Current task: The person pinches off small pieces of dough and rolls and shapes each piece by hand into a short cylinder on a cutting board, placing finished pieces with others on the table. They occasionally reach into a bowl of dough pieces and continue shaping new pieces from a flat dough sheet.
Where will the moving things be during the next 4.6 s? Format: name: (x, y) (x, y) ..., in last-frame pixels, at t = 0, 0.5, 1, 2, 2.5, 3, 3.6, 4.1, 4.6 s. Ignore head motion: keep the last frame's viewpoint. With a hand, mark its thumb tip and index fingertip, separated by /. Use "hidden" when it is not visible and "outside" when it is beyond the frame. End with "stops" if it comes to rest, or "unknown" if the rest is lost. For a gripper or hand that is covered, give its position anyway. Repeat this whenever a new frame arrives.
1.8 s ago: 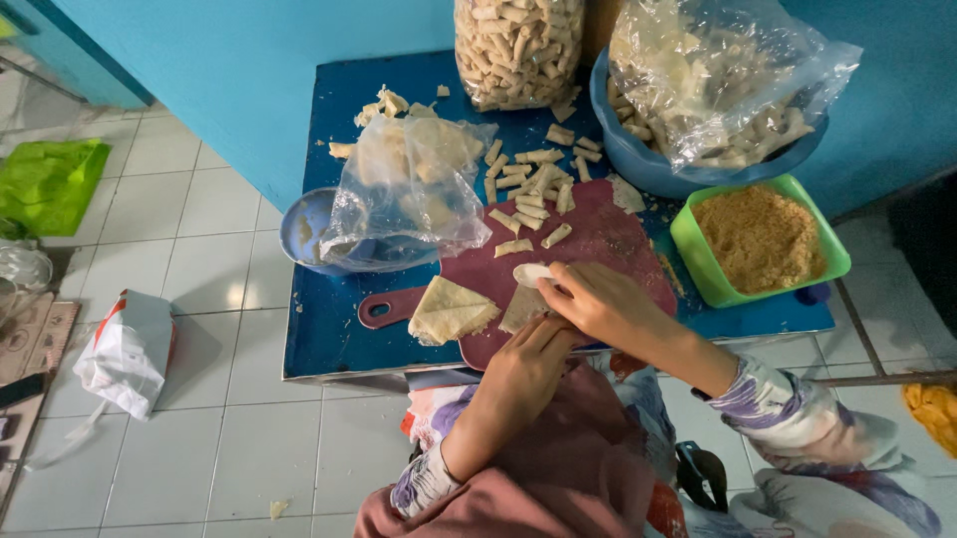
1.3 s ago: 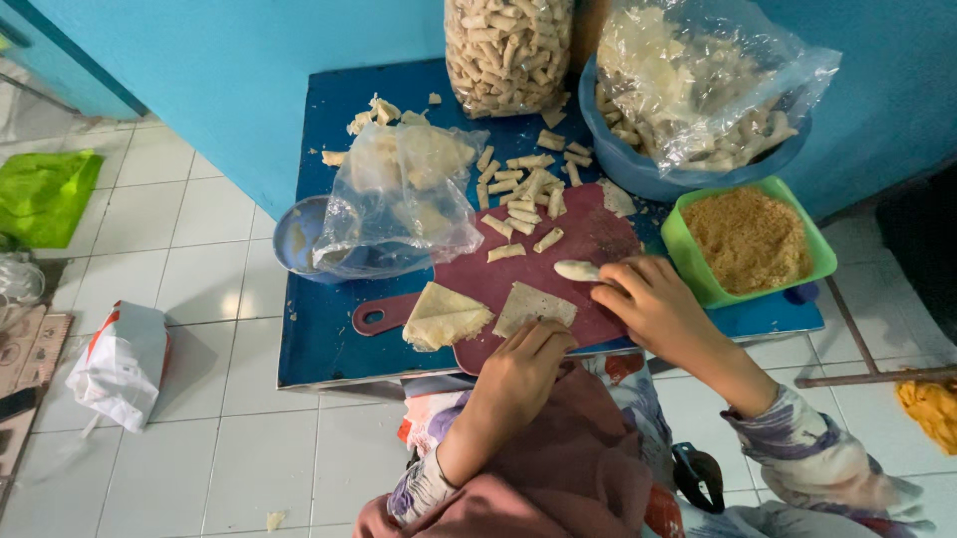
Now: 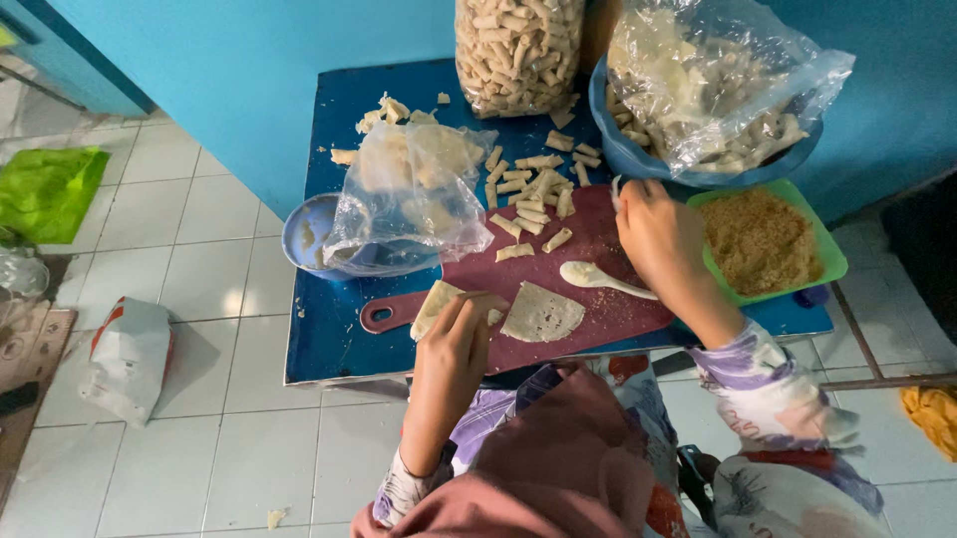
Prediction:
torn dough scrap: (616, 191) (558, 324) (537, 322) (480, 313) (447, 310) (412, 306) stops
left hand: (484, 322)/(498, 304) (548, 334)/(539, 283) (534, 339)/(531, 322) (469, 297)/(474, 299) (414, 287)/(412, 284) (477, 333)/(486, 307) (527, 338)/(539, 312) (504, 336)/(501, 330) (515, 336)/(504, 329)
right hand: (622, 201)/(629, 200) (566, 326)/(563, 321) (543, 336)/(548, 322) (557, 348)/(556, 340) (551, 320)/(555, 315) (552, 314)/(555, 308) (690, 252)/(690, 248) (731, 251)/(728, 244) (691, 244)/(695, 245)

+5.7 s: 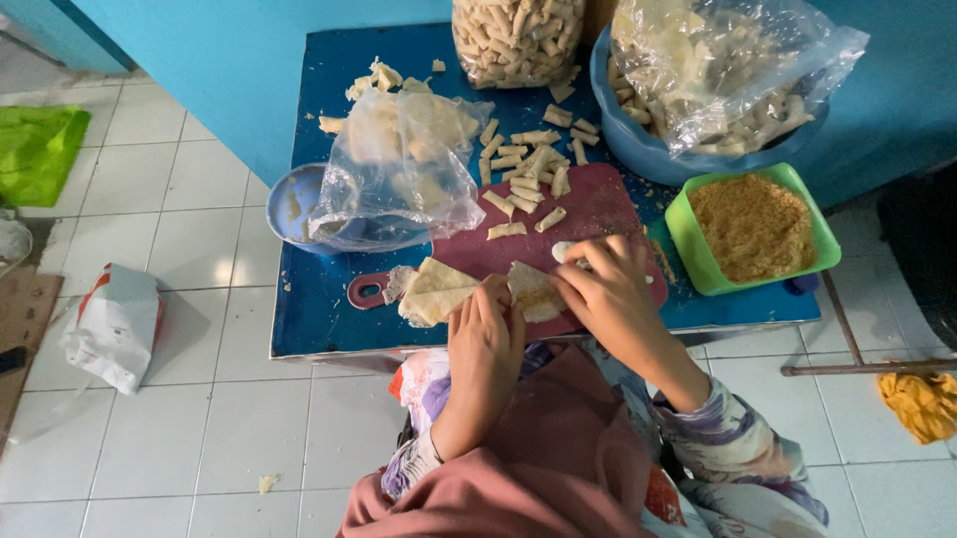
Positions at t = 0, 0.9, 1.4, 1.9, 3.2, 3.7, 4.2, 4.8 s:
thin dough wrapper: (532, 293) (527, 291) (530, 284) (522, 278) (522, 282) (519, 275) (508, 266) hidden
left hand: (517, 306)/(501, 280) (523, 305)/(512, 297) (526, 317)/(524, 306) (523, 300)/(519, 294) (519, 297)/(514, 275) (506, 305)/(511, 270) (445, 300)/(449, 261) (448, 320)/(433, 301)
right hand: (552, 289)/(556, 276) (547, 299)/(541, 286) (545, 327)/(534, 303) (537, 298)/(535, 283) (540, 298)/(530, 281) (544, 283)/(532, 268) (530, 276)/(515, 250) (547, 216)/(533, 182)

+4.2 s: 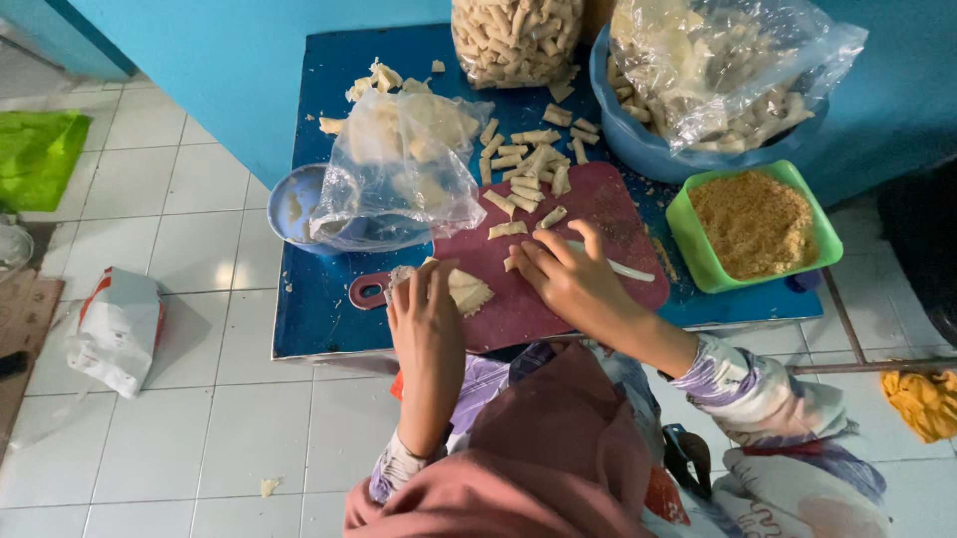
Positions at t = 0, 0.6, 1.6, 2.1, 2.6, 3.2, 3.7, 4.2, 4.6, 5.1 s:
thin dough wrapper: hidden (444, 292) (535, 298) stops
torn dough scrap: (399, 278) (399, 278) (399, 278) (404, 281) (430, 277) (525, 294) (533, 296) (534, 302) (530, 297) hidden
left hand: (446, 300)/(450, 260) (451, 320)/(435, 300) (481, 285)/(477, 266) (391, 282)/(386, 274) (432, 288)/(415, 263) (525, 312)/(518, 280) (518, 298)/(517, 285) (522, 310)/(518, 300) (519, 296)/(510, 284) (507, 295)/(505, 284)
right hand: (532, 275)/(517, 249) (548, 214)/(534, 180) (574, 297)/(591, 288) (527, 283)/(529, 274) (535, 272)/(528, 258) (559, 301)/(554, 290) (547, 290)/(544, 273) (541, 291)/(534, 279) (536, 291)/(535, 278) (643, 224)/(644, 221)

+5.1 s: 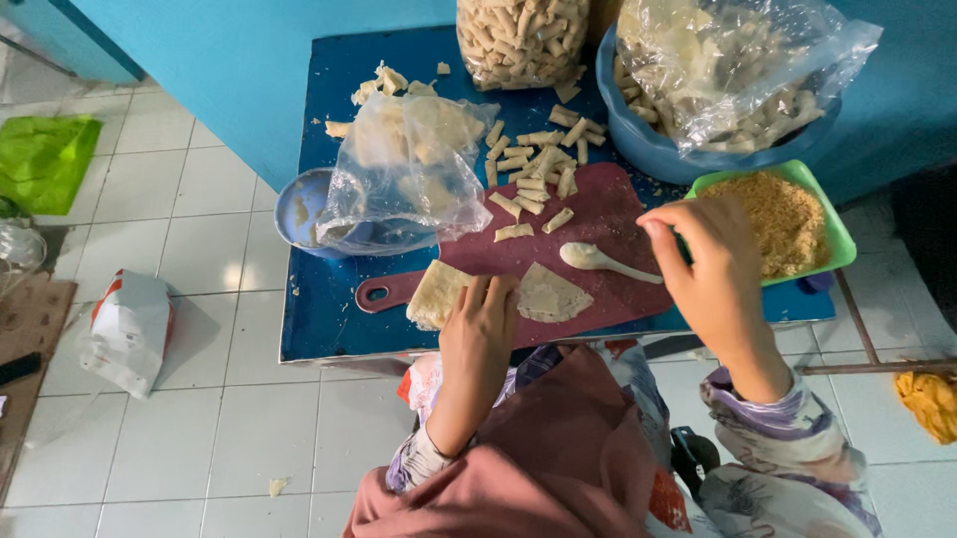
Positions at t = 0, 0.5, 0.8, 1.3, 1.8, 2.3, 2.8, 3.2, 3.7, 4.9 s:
white plastic spoon: (603, 262) (592, 267) (586, 270) (546, 264) (548, 262) (554, 263) (594, 245) (585, 259) stops
left hand: (515, 296)/(513, 285) (553, 346)/(555, 301) (549, 347)/(552, 299) (546, 344)/(553, 300) (553, 345)/(554, 299) (550, 345)/(553, 301) (552, 347)/(554, 301) (556, 344)/(555, 300) (543, 334)/(544, 302) (526, 308)/(519, 302)
right hand: (651, 224)/(652, 221) (603, 276)/(610, 260) (597, 287)/(606, 269) (576, 280)/(555, 265) (573, 283)/(560, 269) (574, 281)/(562, 263) (623, 259)/(614, 252) (692, 249)/(690, 234) (751, 250)/(754, 247) (545, 310)/(538, 296)

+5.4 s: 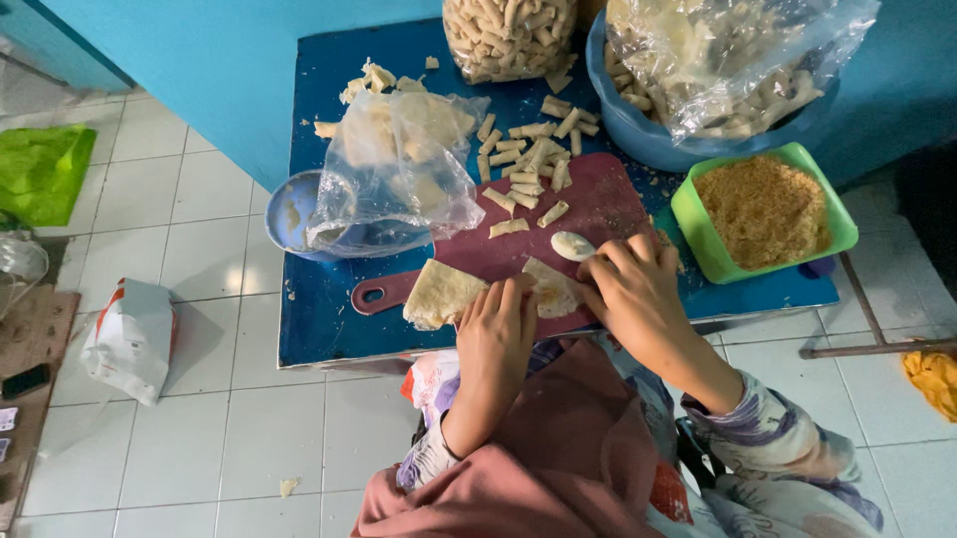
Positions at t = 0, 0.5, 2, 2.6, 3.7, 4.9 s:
thin dough wrapper: (550, 291) (545, 288) (536, 275) (537, 274) (524, 264) hidden
left hand: (531, 296)/(525, 288) (541, 306)/(539, 294) (532, 295)/(532, 285) (538, 303)/(534, 290) (426, 310)/(428, 282) (472, 303)/(460, 298)
right hand: (577, 289)/(586, 272) (557, 298)/(561, 280) (554, 294)/(552, 278) (555, 298)/(551, 284) (534, 274)/(526, 239) (498, 310)/(486, 294)

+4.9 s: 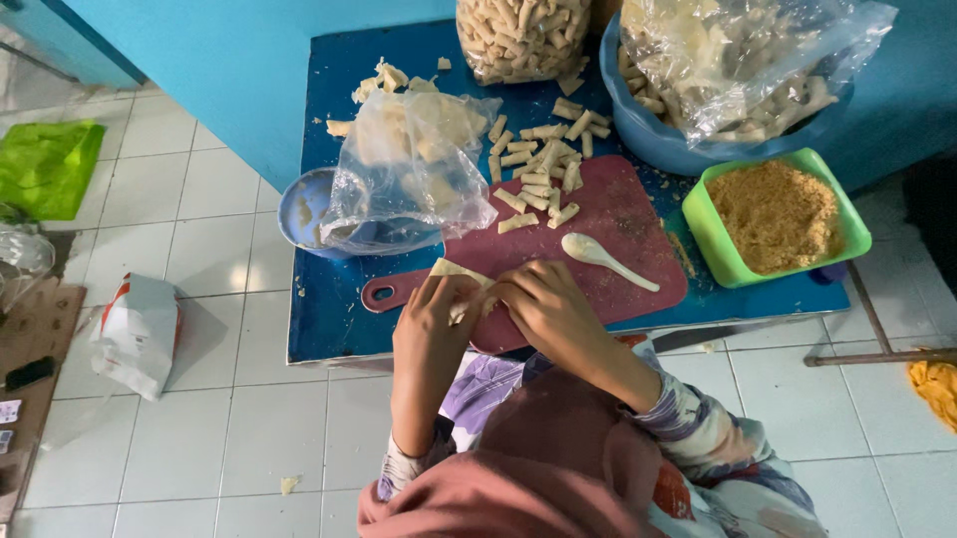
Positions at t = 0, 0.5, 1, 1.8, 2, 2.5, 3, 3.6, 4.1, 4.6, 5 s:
thin dough wrapper: (459, 278) (457, 274) (337, 296) (568, 281) stops
torn dough scrap: hidden hidden hidden hidden hidden hidden (680, 211) (561, 309) (553, 325) (551, 316) (547, 314)
left hand: (481, 299)/(469, 294) (446, 280)/(437, 279) (315, 287)/(314, 289) (577, 307)/(568, 275) (552, 323)/(555, 292) (548, 314)/(552, 290) (545, 312)/(554, 286) (568, 330)/(559, 300) (527, 316)/(538, 314) (552, 337)/(544, 297) (538, 327)/(529, 291)
right hand: (506, 307)/(494, 290) (507, 303)/(494, 288) (504, 307)/(494, 293) (607, 271)/(606, 250) (603, 270)/(604, 248) (734, 100)/(739, 78) (701, 216)/(712, 198) (575, 309)/(577, 287) (582, 324)/(570, 317) (582, 304)/(577, 307) (558, 334)/(551, 294)

